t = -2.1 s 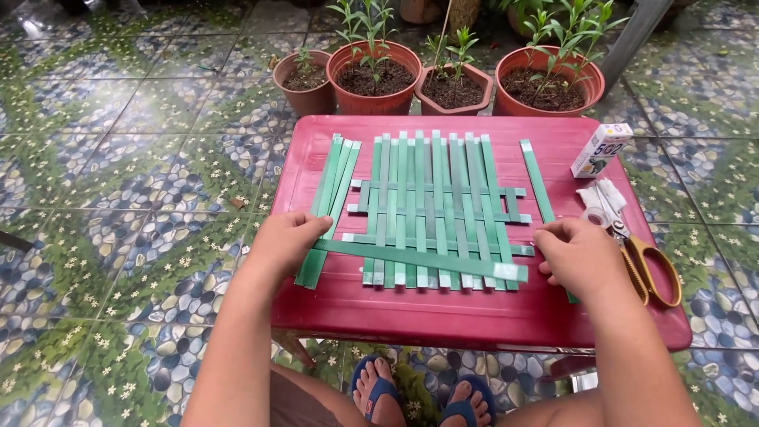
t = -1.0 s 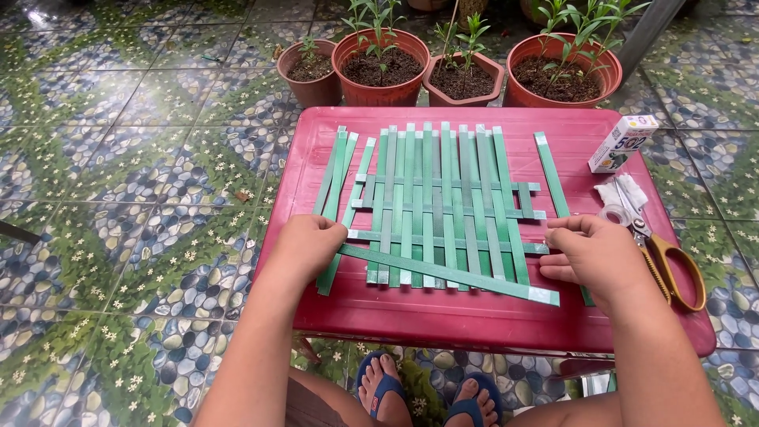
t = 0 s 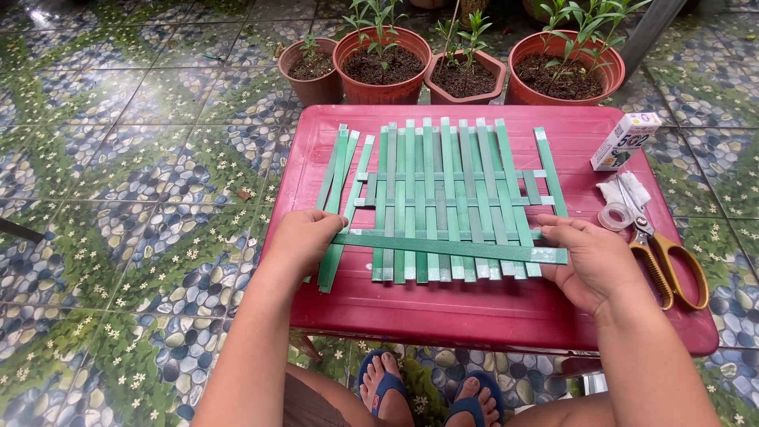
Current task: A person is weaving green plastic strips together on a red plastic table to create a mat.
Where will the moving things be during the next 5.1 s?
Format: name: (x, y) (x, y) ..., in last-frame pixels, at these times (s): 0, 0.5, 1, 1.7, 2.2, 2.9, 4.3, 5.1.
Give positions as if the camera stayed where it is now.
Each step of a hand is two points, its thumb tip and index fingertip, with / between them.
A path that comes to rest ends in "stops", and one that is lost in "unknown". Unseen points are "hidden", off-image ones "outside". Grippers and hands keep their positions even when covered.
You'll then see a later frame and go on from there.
green plastic strip with taped ends: (446, 248) (450, 254) (497, 291) (473, 304) (471, 322) (449, 319) (437, 287) (434, 285)
left hand: (341, 221)/(341, 237) (352, 220)/(347, 242) (408, 278)/(381, 286) (388, 307)/(384, 295) (501, 333)/(500, 314) (479, 302)/(482, 301) (461, 286)/(458, 279) (458, 279)/(455, 274)
right hand: (543, 230)/(536, 217) (533, 229)/(522, 221) (524, 231)/(518, 232) (520, 239)/(510, 234) (516, 242)/(505, 234) (537, 241)/(542, 241) (488, 281)/(483, 265) (482, 275)/(475, 260)

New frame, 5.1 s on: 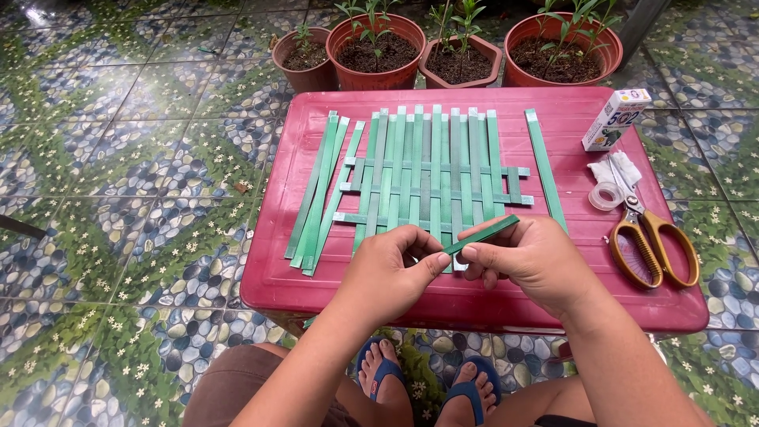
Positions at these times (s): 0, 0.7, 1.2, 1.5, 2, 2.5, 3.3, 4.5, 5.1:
green plastic strip with taped ends: (421, 264) (421, 262) (424, 262) (424, 262) (425, 263) (419, 259) (432, 273) (442, 279) (441, 308)
left hand: (444, 257)/(441, 253) (444, 254)/(441, 246) (445, 256)/(442, 248) (446, 255)/(442, 249) (446, 255)/(444, 249) (440, 255)/(433, 255) (453, 277)/(443, 258) (459, 275)/(442, 271) (464, 297)/(443, 299)
right hand: (468, 254)/(463, 240) (453, 252)/(452, 250) (456, 253)/(453, 250) (457, 256)/(453, 249) (458, 256)/(453, 247) (459, 250)/(458, 247) (456, 256)/(454, 244) (455, 246)/(462, 236) (452, 252)/(454, 251)

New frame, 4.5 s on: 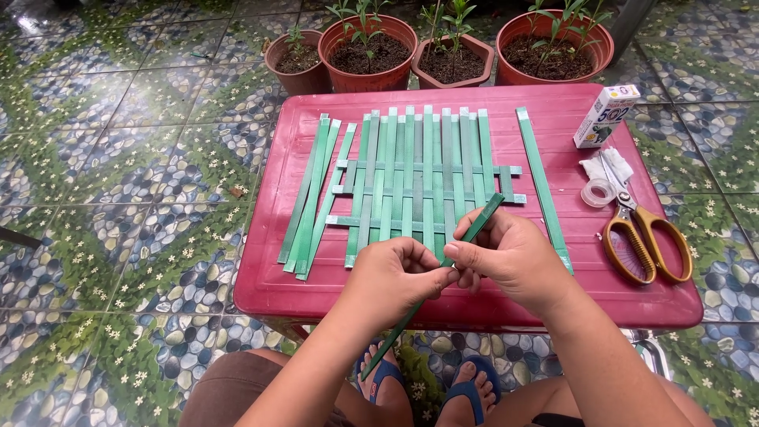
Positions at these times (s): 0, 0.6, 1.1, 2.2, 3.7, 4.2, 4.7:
green plastic strip with taped ends: (435, 281) (434, 310) (425, 310) (424, 290) (426, 286) stops
left hand: (451, 277)/(435, 273) (457, 299)/(436, 300) (457, 301)/(431, 300) (430, 294)/(418, 291) (433, 292)/(429, 282) (431, 293)/(428, 284) (426, 288)/(427, 278)
right hand: (447, 248)/(454, 237) (444, 253)/(447, 252) (452, 253)/(454, 254) (512, 235)/(509, 247) (496, 255)/(502, 241) (511, 240)/(508, 225) (507, 223)/(501, 217)

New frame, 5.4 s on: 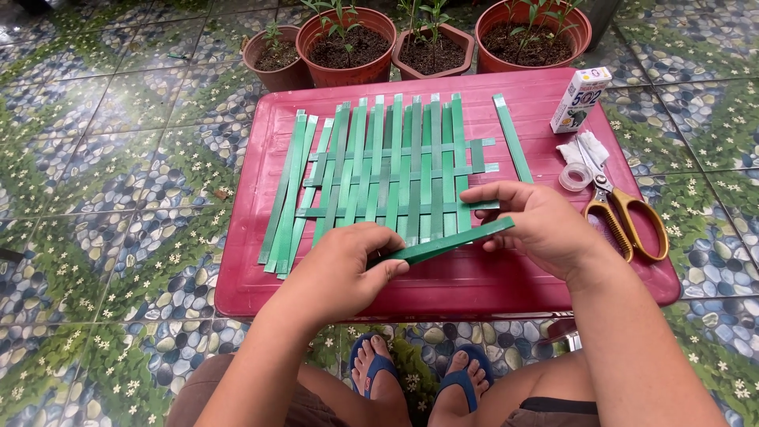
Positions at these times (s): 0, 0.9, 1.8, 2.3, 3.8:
green plastic strip with taped ends: (397, 257) (373, 254) (388, 261) (391, 260) (372, 252)
left hand: (395, 262)/(403, 257) (377, 254)/(383, 250) (389, 261)/(396, 262) (393, 259)/(397, 258) (376, 256)/(375, 254)
right hand: (489, 233)/(461, 197) (457, 227)/(443, 207) (450, 224)/(439, 207) (447, 226)/(441, 209) (493, 219)/(465, 203)

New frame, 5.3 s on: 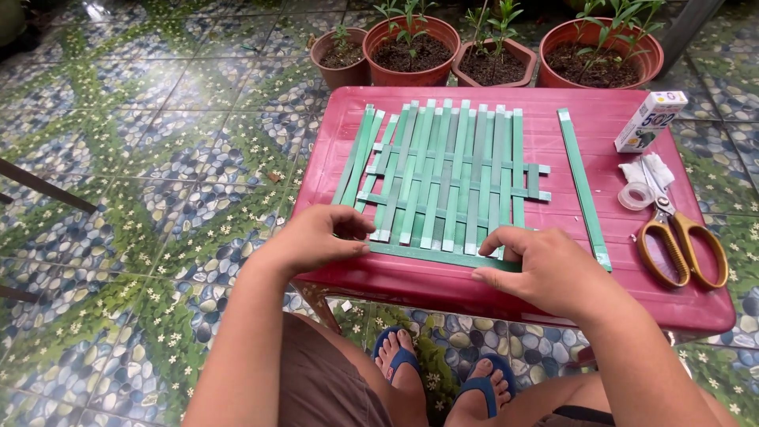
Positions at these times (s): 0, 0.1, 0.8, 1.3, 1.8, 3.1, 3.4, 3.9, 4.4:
green plastic strip with taped ends: (433, 255) (430, 249) (424, 249) (427, 265) (446, 272) (439, 254) (440, 263) (440, 261) (434, 256)
left hand: (365, 249)/(372, 232) (363, 249)/(371, 230) (357, 247)/(365, 239) (347, 245)/(351, 232) (479, 270)/(475, 267) (480, 263)/(472, 256) (478, 262)/(462, 262) (475, 259)/(457, 260) (463, 249)/(451, 258)
right hand: (479, 273)/(485, 260) (486, 269)/(490, 261) (494, 268)/(497, 267) (492, 280)/(493, 283) (515, 279)/(528, 293) (515, 237)/(527, 241) (509, 241)/(528, 236) (518, 275)/(524, 259) (507, 258)/(513, 251)

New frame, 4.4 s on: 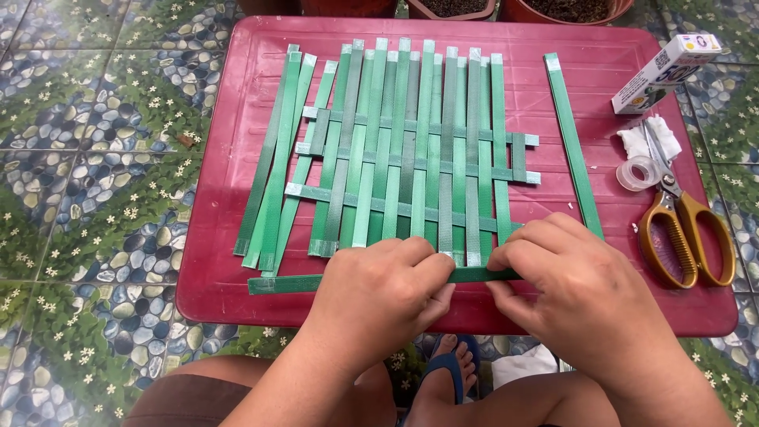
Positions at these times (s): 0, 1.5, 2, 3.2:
left hand: (437, 269)/(422, 286) (452, 283)/(434, 304) (451, 294)/(433, 303) (461, 317)/(430, 298)
right hand: (494, 276)/(503, 269) (499, 302)/(515, 298) (494, 310)/(511, 304) (494, 311)/(518, 304)

